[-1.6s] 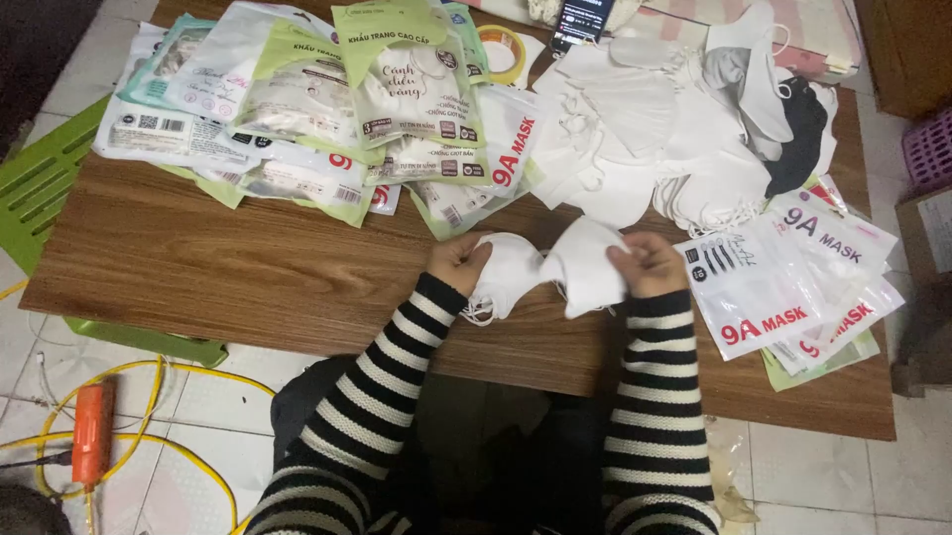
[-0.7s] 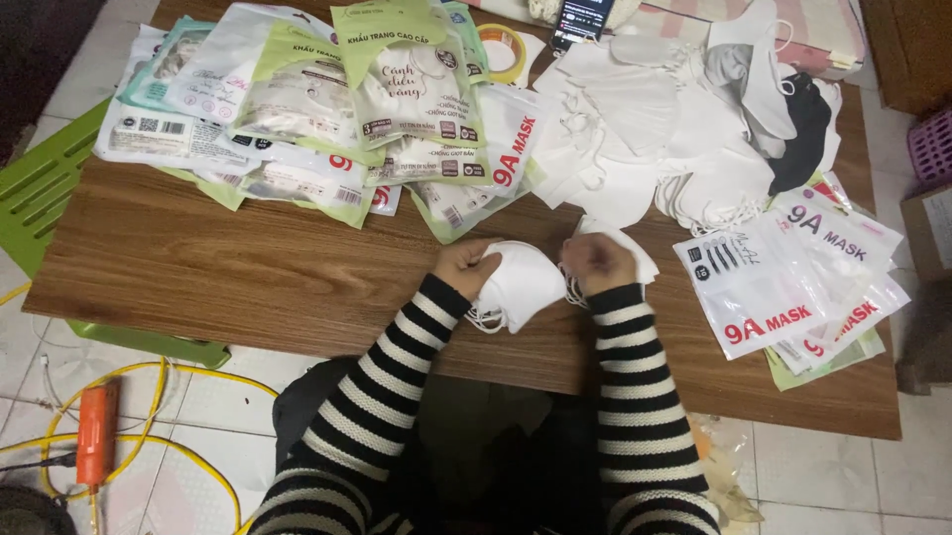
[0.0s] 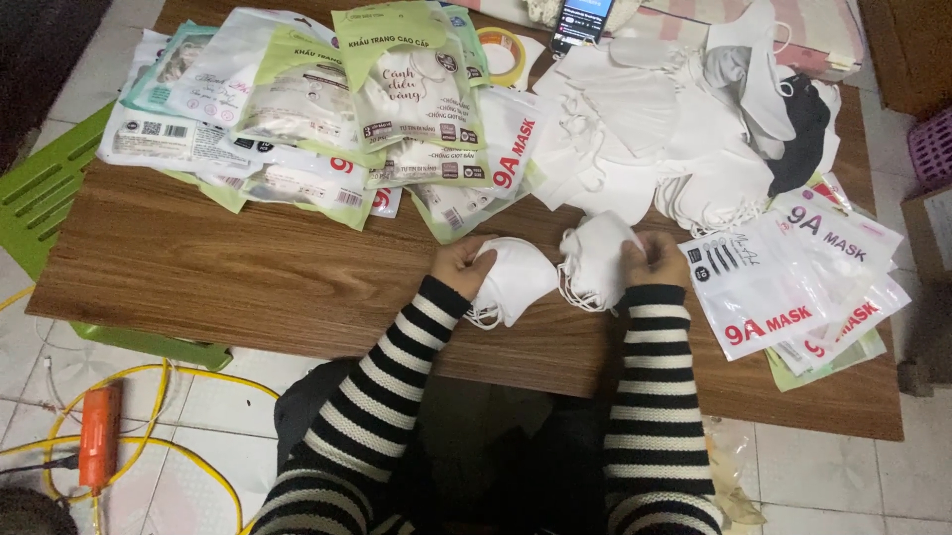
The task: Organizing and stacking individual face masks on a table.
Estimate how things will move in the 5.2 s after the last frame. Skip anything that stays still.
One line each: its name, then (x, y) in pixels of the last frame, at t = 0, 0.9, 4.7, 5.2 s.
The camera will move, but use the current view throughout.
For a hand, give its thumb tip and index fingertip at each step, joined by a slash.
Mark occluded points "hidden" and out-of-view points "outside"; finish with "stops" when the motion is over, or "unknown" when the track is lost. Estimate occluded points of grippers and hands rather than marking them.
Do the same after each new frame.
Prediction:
white folded face mask: (598, 253) (527, 297) (534, 295) (534, 299)
right hand: (629, 242)/(636, 242) (530, 268)/(536, 261) (548, 265)/(551, 260) (545, 270)/(549, 265)

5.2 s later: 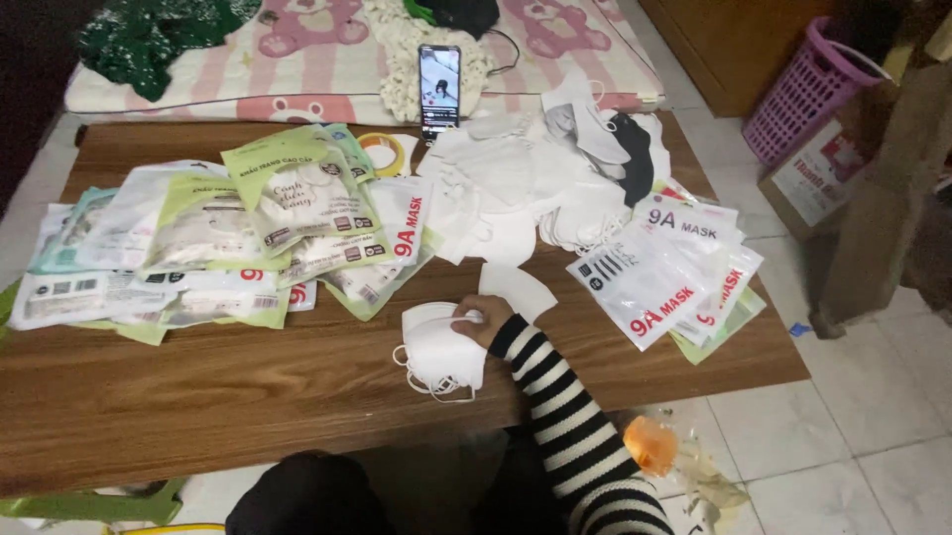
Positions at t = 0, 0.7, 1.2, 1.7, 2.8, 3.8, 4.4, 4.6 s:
stack of white face masks: (443, 348) (444, 348) (429, 342) (435, 339) (422, 341) (432, 343) (424, 342) (433, 337)
white folded face mask: (519, 290) (519, 290) (519, 290) (519, 290) (470, 309) (443, 325) (457, 316) (450, 325)
right hand: (452, 325)/(456, 319) (454, 323)/(457, 317) (449, 315)/(453, 305) (508, 283)/(516, 272) (485, 291)/(488, 279) (461, 302)/(464, 294) stops

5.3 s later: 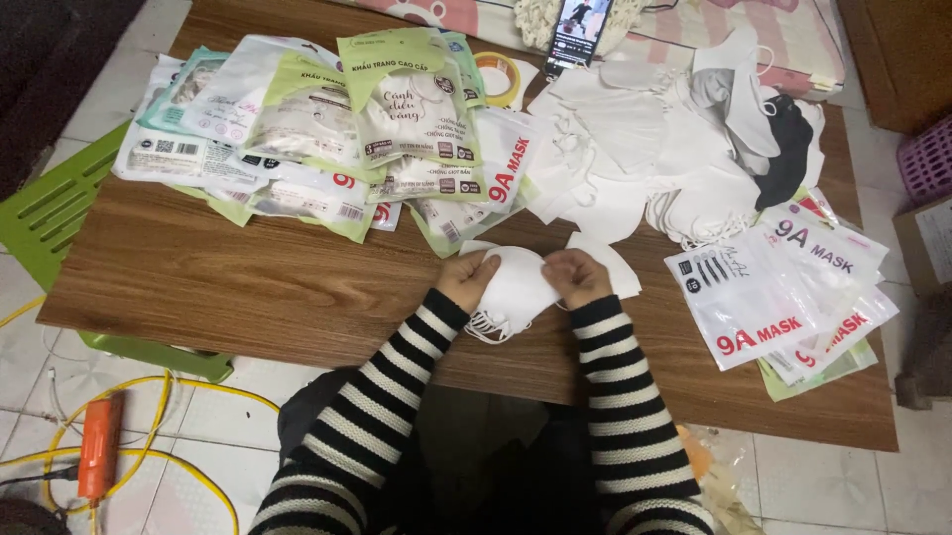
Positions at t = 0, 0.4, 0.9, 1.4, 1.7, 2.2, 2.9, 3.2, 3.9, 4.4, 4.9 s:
white folded face mask: (610, 265) (590, 270) (590, 270) (587, 268) (592, 260) (523, 291) (520, 285) (518, 285) hidden hidden hidden
white folded face mask: hidden hidden hidden hidden hidden (603, 260) (586, 268) (583, 268) (563, 267) (522, 287) (519, 282)
left hand: (497, 256)/(503, 266) (491, 251)/(499, 262) (495, 246)/(498, 253) (486, 251)/(492, 254) (484, 249)/(490, 251) (501, 253)/(506, 258) (492, 251)/(500, 254) (493, 249)/(498, 252) (480, 251)/(486, 257) (503, 253)/(501, 250) (493, 250)/(494, 247)
right hand: (545, 266)/(550, 258) (600, 282)/(627, 261) (615, 269)/(625, 260) (615, 264)/(625, 259) (627, 251)/(635, 251) (543, 272)/(548, 265) (600, 274)/(627, 250) (605, 268)/(616, 259) (589, 254)/(588, 250) (538, 269)/(543, 269) (591, 267)/(620, 250)

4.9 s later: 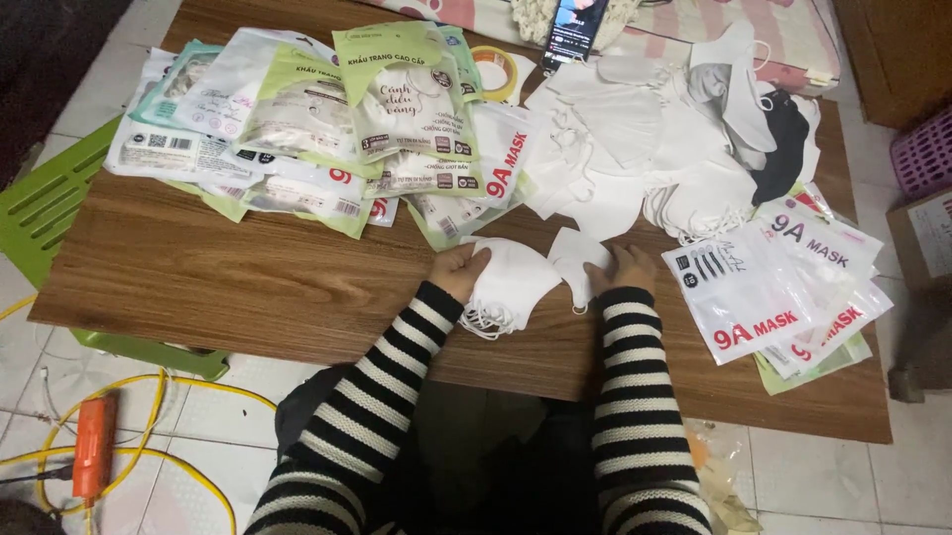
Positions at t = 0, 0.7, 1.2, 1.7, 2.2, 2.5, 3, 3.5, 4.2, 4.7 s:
stack of white face masks: (507, 285) (498, 289) (505, 288) (479, 265) (496, 275) (504, 286) (504, 288) (498, 283) (505, 294) (505, 297)
white folded face mask: (577, 263) (544, 273) (512, 283) (485, 241) (500, 272) (509, 282) (509, 285) (502, 278) hidden hidden
white folded face mask: hidden hidden hidden hidden hidden hidden (598, 269) (589, 257) (518, 291) (526, 297)
left hand: (489, 247)/(489, 244) (487, 245)/(493, 248) (491, 256)/(480, 248) (443, 222)/(450, 208) (471, 242)/(472, 229) (485, 251)/(492, 235) (485, 261)/(500, 252) (485, 254)/(492, 247) (488, 249)/(495, 254) (488, 250)/(494, 256)
right hand: (587, 264)/(616, 247) (553, 264)/(567, 262) (536, 262)/(543, 262) (500, 291)/(517, 262) (597, 285)/(633, 248) (597, 280)/(627, 250) (624, 264)/(632, 257) (618, 254)/(631, 246) (537, 271)/(543, 262) (540, 269)/(548, 259)

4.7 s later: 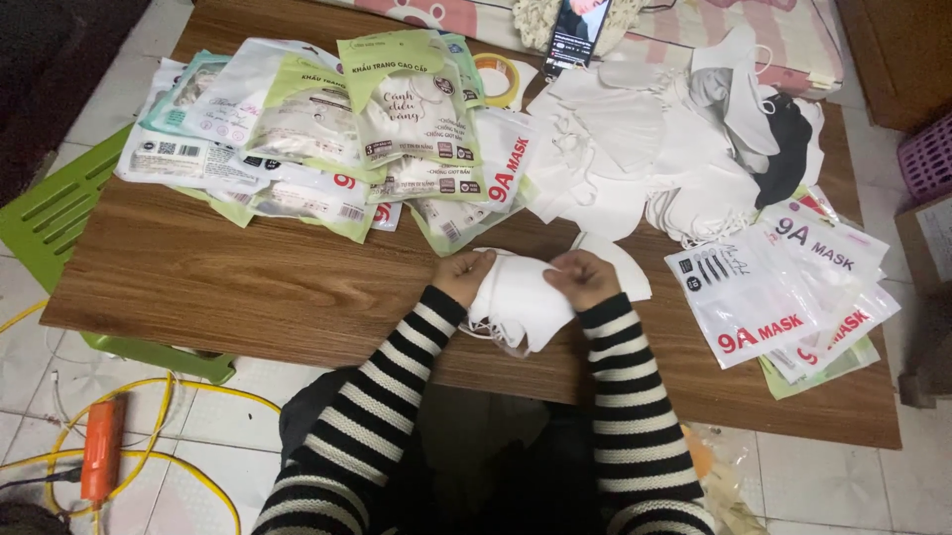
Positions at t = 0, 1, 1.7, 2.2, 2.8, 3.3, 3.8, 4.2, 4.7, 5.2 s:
white folded face mask: (617, 266) (599, 272) (603, 261) (533, 293) (520, 295) (519, 292) (517, 291) (518, 290) hidden hidden
white folded face mask: hidden hidden hidden (617, 267) (594, 271) (597, 268) (597, 264) (604, 254) (534, 285) (527, 280)
right hand: (543, 271)/(551, 261) (622, 272)/(634, 263) (651, 256)/(649, 251) (559, 268)/(558, 263) (611, 266)/(631, 247) (615, 264)/(633, 255) (630, 256)/(635, 248) (635, 244)/(644, 238) (558, 267)/(563, 252) (560, 264)/(563, 255)

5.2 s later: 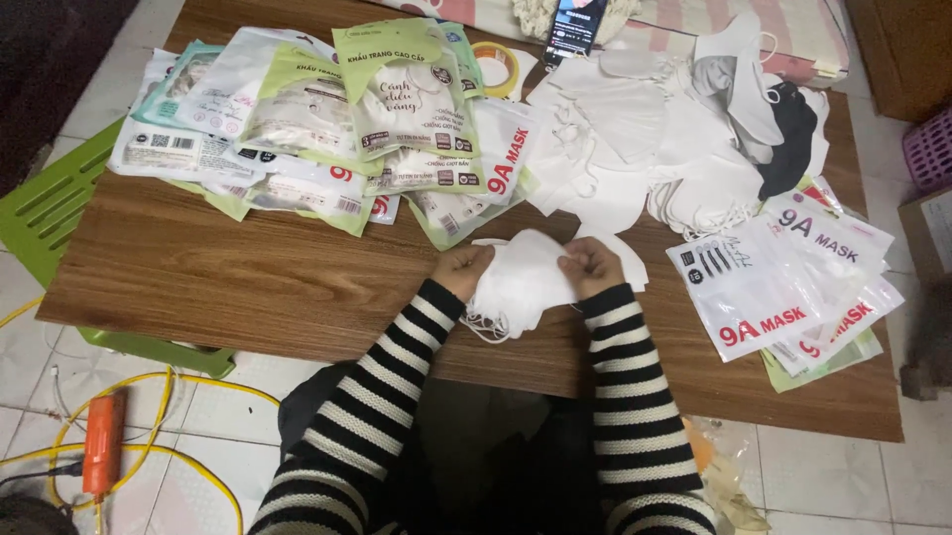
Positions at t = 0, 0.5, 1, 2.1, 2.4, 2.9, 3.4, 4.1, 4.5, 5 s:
stack of white face masks: (509, 291) (512, 292) (513, 291) (511, 292) (511, 291) (512, 285) (506, 285) (511, 289) (474, 253) (464, 243)
white folded face mask: (619, 257) (619, 257) (590, 264) (527, 283) (520, 286) (520, 280) (512, 279) hidden hidden hidden
white folded face mask: hidden hidden hidden (611, 259) (611, 259) (591, 265) (601, 246) (520, 285) (466, 219) (454, 212)
left hand: (491, 245)/(500, 254) (492, 245)/(499, 253) (499, 253)/(495, 248) (498, 244)/(497, 244) (506, 252)/(503, 249) (495, 244)/(498, 243) (486, 242)/(488, 241) (501, 251)/(500, 245) (419, 202)/(430, 197) (412, 193)/(424, 194)
right hand: (562, 260)/(564, 251) (550, 267)/(553, 259) (612, 250)/(626, 239) (555, 254)/(555, 253) (539, 261)/(541, 257) (610, 269)/(635, 251) (625, 245)/(633, 242) (525, 272)/(537, 268) (556, 253)/(559, 237) (548, 192)/(543, 160)

